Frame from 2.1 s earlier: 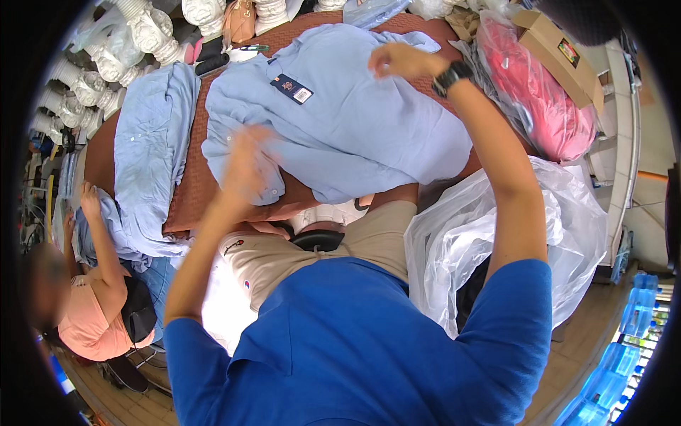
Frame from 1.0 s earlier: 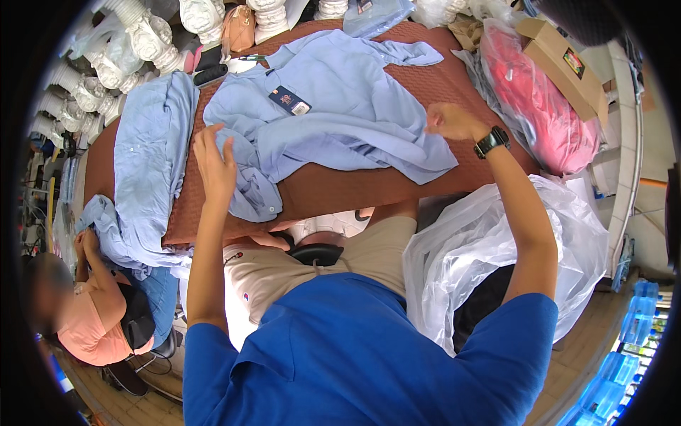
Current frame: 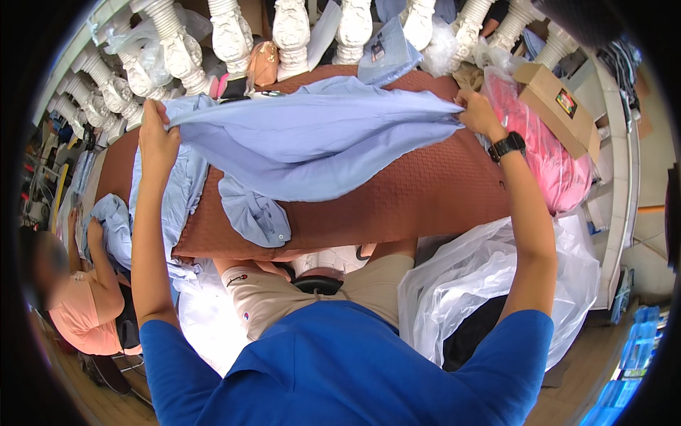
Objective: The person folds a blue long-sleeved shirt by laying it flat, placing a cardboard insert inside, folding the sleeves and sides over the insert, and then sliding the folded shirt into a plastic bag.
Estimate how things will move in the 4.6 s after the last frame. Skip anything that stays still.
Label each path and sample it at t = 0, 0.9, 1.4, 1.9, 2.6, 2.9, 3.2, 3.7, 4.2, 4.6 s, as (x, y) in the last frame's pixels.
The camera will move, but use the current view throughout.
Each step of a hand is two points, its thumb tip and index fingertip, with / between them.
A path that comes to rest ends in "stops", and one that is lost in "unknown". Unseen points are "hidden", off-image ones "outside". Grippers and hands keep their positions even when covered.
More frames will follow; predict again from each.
light blue long-sleeved shirt: (314, 138) (296, 57) (270, 111) (136, 147) (336, 176) (329, 187) (333, 181) stops

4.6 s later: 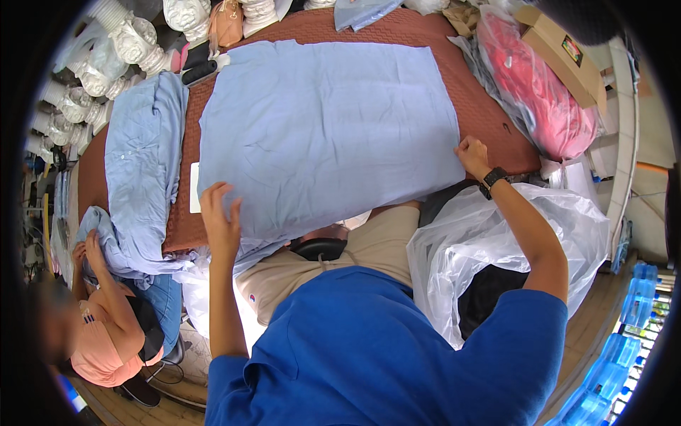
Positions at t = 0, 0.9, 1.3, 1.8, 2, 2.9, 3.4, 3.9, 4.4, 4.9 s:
light blue long-sleeved shirt: (328, 133) (324, 138) (320, 136) (327, 136) (327, 136) (334, 125) (340, 127) (335, 143) (326, 149) (327, 133)
left hand: (239, 200)/(231, 189) (246, 254)/(231, 250) (243, 243)/(234, 237) (206, 237)/(193, 232) (197, 123)/(195, 122) (243, 66)/(235, 63) (263, 53)/(262, 49) (260, 81)/(257, 71) (254, 53)/(241, 43) (238, 43)/(232, 45)
right hand: (456, 148)/(462, 148) (463, 177)/(467, 176) (461, 181)/(464, 175) (472, 144)/(477, 130) (447, 86)/(449, 69) (396, 56)/(398, 43) (279, 134)/(276, 116) (280, 137)/(281, 126) (384, 59)/(374, 45) (419, 41)/(419, 36)

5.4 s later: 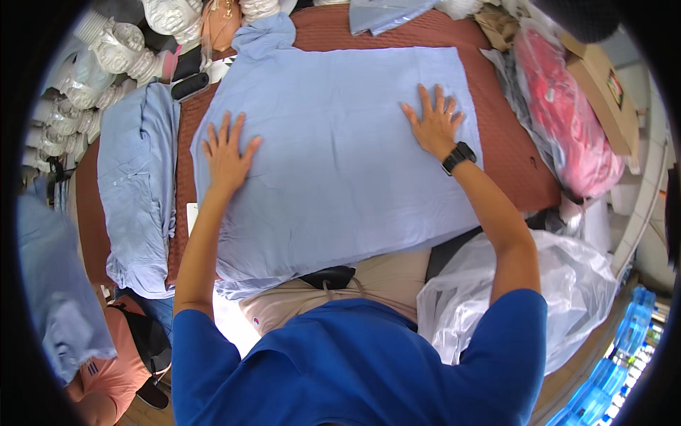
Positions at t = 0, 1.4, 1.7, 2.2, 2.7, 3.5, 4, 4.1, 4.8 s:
cardboard insert: hidden (590, 214) (599, 217) (332, 229) (322, 212) (330, 222) (317, 236) stops
clear plastic sleeve: hidden (589, 215) (597, 218) (323, 230) (310, 216) (314, 221) (313, 232) stops
left hand: (256, 136)/(243, 112) (280, 221)/(265, 195) (281, 223)/(265, 196) (169, 226)/(164, 199) (254, 160)/(257, 146) (222, 182)/(218, 173) (246, 186)/(240, 187) (243, 186)/(239, 187) (237, 199)/(236, 201)
right hand: (405, 106)/(423, 84) (581, 231)/(582, 227) (607, 231)/(605, 230) (420, 231)/(403, 229) (294, 166)/(282, 155) (265, 165)/(273, 163) (252, 175)/(262, 173) (252, 176)/(262, 173) (264, 165)/(275, 165)

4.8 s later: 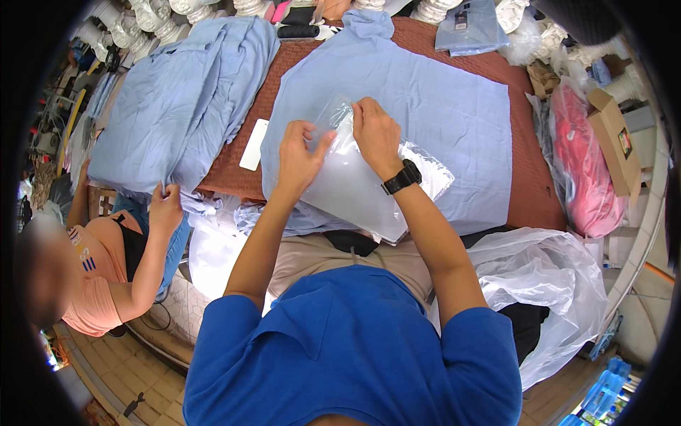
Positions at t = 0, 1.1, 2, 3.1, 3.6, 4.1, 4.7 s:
cardboard insert: (372, 183) (376, 183) (374, 185) (389, 181) (415, 128) (491, 304) (416, 174)
clear plastic sleeve: (370, 176) (367, 170) (365, 177) (377, 177) (404, 125) (528, 317) (512, 307)
left hand: (317, 125)/(313, 129) (298, 116)/(300, 128) (303, 152)/(296, 158) (334, 149)/(335, 144) (333, 113)/(331, 110) (479, 266)/(481, 253) (359, 151)/(359, 131)
right hand: (356, 106)/(363, 111) (363, 108)/(370, 114) (380, 109)/(384, 114) (348, 113)/(351, 108) (489, 156)/(484, 144) (559, 333)/(556, 332) (559, 318)/(568, 315)

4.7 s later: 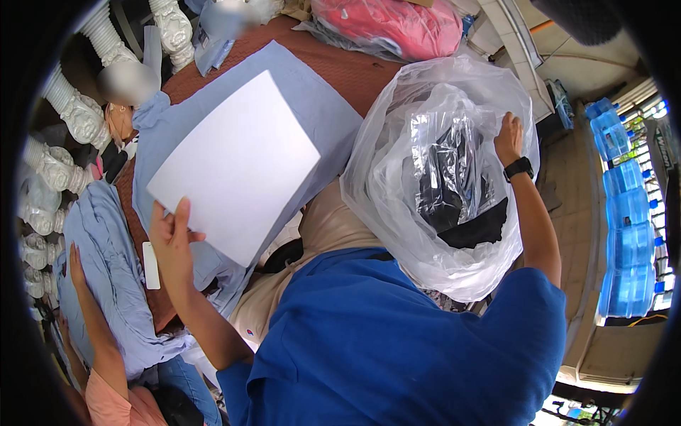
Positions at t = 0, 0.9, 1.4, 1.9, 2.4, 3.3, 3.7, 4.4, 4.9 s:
light blue long-sleeved shirt: (247, 154) (247, 154) (247, 154) (247, 154) (247, 154) (247, 154) (247, 154) (247, 154) (215, 163)
cardboard insert: (236, 168) (198, 158) (204, 189) (192, 190) (192, 196) (191, 196) (191, 197) (190, 194) (147, 203)
left hand: (184, 197)/(180, 186) (145, 202)/(142, 199) (164, 233)/(156, 228) (162, 225)/(153, 221) (161, 229)/(150, 220) (160, 231)/(152, 221) (161, 232)/(153, 223) (189, 220)/(181, 204) (192, 221)/(184, 205)
right hand: (497, 129)/(501, 119) (373, 68)/(373, 66) (225, 162)/(227, 143) (214, 162)/(217, 139) (216, 171)/(214, 150) (215, 175)/(213, 153) (214, 176)/(213, 155) (213, 175)/(211, 153) (249, 289)/(241, 290)

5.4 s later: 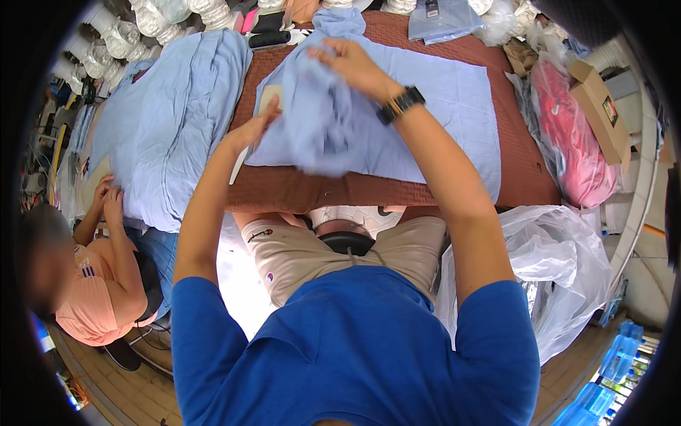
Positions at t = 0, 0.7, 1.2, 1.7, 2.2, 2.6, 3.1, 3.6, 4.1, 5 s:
light blue long-sleeved shirt: (367, 115) (382, 114) (385, 112) (383, 109) (380, 111) (382, 115) (374, 111) (374, 111) (370, 112) (378, 112)
left hand: (281, 104)/(288, 106) (282, 127)/(283, 119) (281, 120)/(280, 115) (277, 120)/(273, 116) (273, 121)/(269, 116) (276, 119)/(271, 117) (280, 119)/(271, 110) (284, 109)/(279, 100) (290, 108)/(283, 87) (291, 106)/(290, 85)
right hand: (312, 65)/(317, 67) (465, 204)/(469, 197) (489, 158)/(496, 155) (485, 131)/(491, 115) (480, 135)/(484, 133) (491, 166)/(489, 164) (393, 115)/(392, 96) (352, 104)/(355, 81) (336, 80)/(331, 60) (426, 98)/(414, 91)

